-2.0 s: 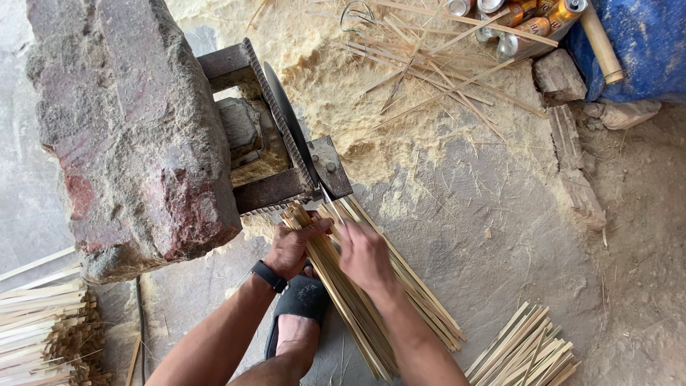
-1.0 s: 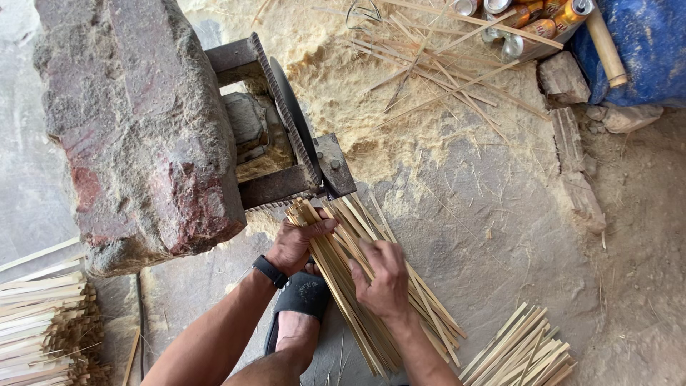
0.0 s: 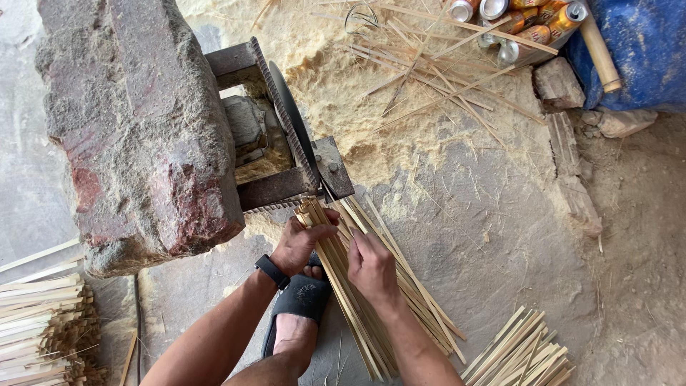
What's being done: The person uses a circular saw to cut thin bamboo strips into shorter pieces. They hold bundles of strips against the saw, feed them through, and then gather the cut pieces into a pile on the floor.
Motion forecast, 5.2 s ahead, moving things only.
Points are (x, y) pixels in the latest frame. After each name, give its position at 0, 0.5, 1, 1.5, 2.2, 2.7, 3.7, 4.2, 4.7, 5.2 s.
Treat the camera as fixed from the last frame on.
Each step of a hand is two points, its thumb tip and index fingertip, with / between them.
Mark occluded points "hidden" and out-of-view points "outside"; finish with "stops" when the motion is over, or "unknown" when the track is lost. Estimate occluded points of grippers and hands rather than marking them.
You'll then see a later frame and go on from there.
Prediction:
left hand: (334, 227)/(337, 217) (332, 231)/(336, 224) (333, 228)/(331, 223) (333, 225)/(332, 219) (335, 230)/(332, 230) (331, 232)/(331, 226) (330, 227)/(330, 221) (333, 232)/(333, 216) (335, 231)/(334, 227) (332, 230)/(333, 225)
right hand: (355, 239)/(353, 228) (361, 249)/(364, 235) (344, 224)/(343, 215) (352, 255)/(352, 246) (353, 259)/(360, 245) (347, 230)/(344, 221) (341, 222)/(341, 211) (350, 239)/(350, 228) (356, 261)/(363, 242) (340, 216)/(338, 208)

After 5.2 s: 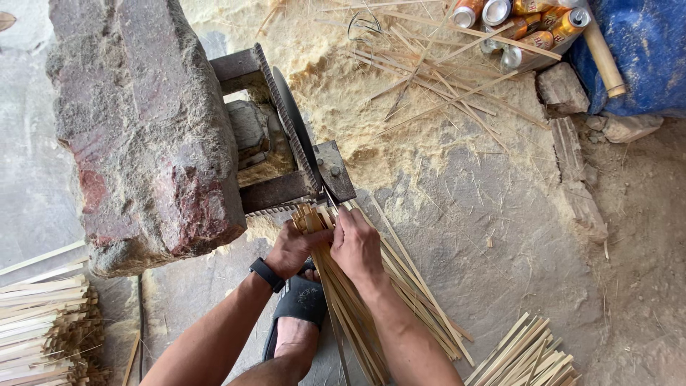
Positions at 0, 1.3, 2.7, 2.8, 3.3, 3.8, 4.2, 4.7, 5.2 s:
left hand: (332, 233)/(334, 227) (333, 235)/(338, 226) (328, 245)/(334, 218) (329, 243)/(338, 230) (331, 239)/(335, 229) (331, 239)/(336, 230) (317, 233)/(324, 226) (324, 229)/(326, 225) (323, 235)/(325, 229)
right hand: (341, 219)/(339, 211) (353, 263)/(351, 259) (355, 245)/(355, 235) (347, 235)/(348, 225) (354, 270)/(362, 255) (357, 262)/(359, 257) (357, 255)/(356, 239) (340, 221)/(339, 227) (357, 255)/(349, 256)

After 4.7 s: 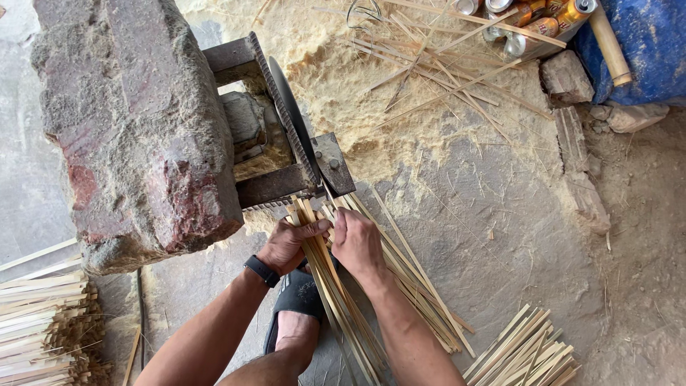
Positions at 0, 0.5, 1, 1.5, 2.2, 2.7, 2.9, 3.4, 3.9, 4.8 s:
left hand: (323, 224)/(324, 220) (322, 230)/(324, 224) (335, 232)/(328, 231) (329, 228)/(323, 230) (327, 235)/(323, 224) (323, 232)/(328, 226) (328, 229)/(332, 221) (323, 224)/(327, 223) (332, 234)/(336, 227) (330, 225)/(332, 222)
right hand: (339, 215)/(338, 221) (357, 250)/(349, 250) (359, 258)/(361, 256) (372, 258)/(380, 242) (348, 228)/(347, 227) (353, 261)/(363, 243) (355, 250)/(354, 237) (339, 218)/(340, 208) (350, 258)/(348, 252) (358, 240)/(358, 233)

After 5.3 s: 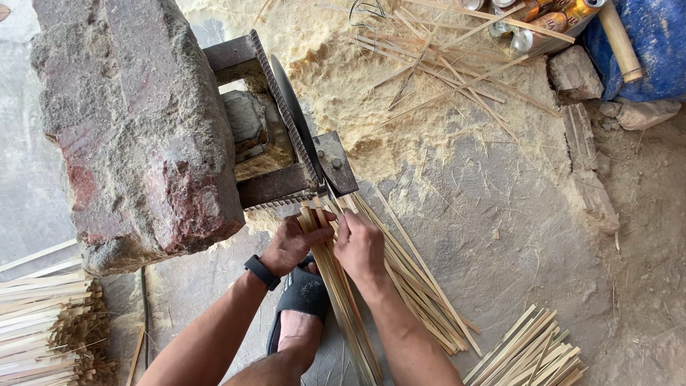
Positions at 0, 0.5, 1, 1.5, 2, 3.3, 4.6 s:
left hand: (329, 231)/(333, 219) (335, 229)/(338, 226) (320, 219)/(326, 219) (313, 217)/(326, 216) (318, 230)/(331, 214) (326, 218)/(332, 218) (328, 230)/(331, 229)
right hand: (344, 217)/(341, 218) (350, 260)/(352, 242) (356, 243)/(358, 234) (344, 221)/(344, 214) (356, 244)/(357, 238) (339, 213)/(338, 218) (347, 251)/(358, 236)

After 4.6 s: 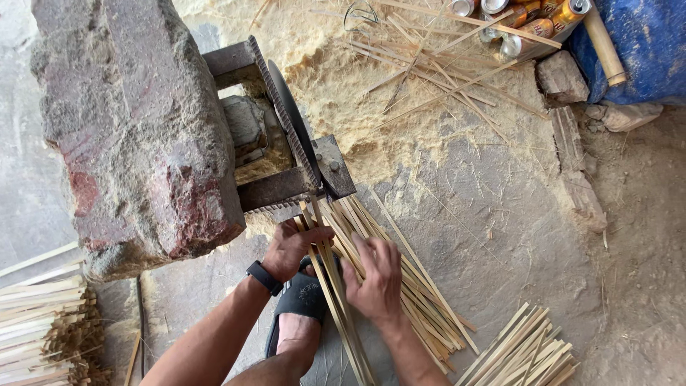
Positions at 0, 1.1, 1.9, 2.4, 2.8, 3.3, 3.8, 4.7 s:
left hand: (327, 232)/(330, 231) (328, 231)/(327, 228) (328, 228)/(333, 215) (333, 225)/(335, 226) (326, 246)/(330, 230) (331, 233)/(334, 227) stops
right hand: (347, 253)/(357, 238) (342, 220)/(343, 218) (340, 215)/(338, 210) (351, 259)/(359, 243) (344, 221)/(342, 215) (350, 270)/(354, 256) (341, 217)/(341, 210) (343, 224)/(344, 218)

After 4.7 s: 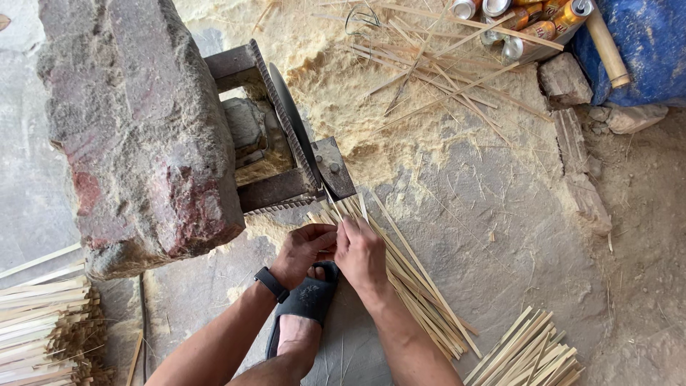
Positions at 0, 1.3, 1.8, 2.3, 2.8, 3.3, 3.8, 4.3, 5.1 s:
bunch of pale trimmed bamboo strips: (403, 279) (388, 272) (430, 266) (430, 272) (498, 344) (1, 318) outside hidden hidden
left hand: (331, 231)/(337, 230) (396, 291)/(383, 280) (438, 293)/(407, 256) (433, 283)/(396, 247) outside/(510, 333) outside outside outside outside
right hand: (342, 223)/(343, 217) (389, 309)/(404, 296) (420, 287)/(434, 273) (420, 300)/(427, 281) (405, 306)/(427, 278) outside (345, 332)/(345, 318) unknown

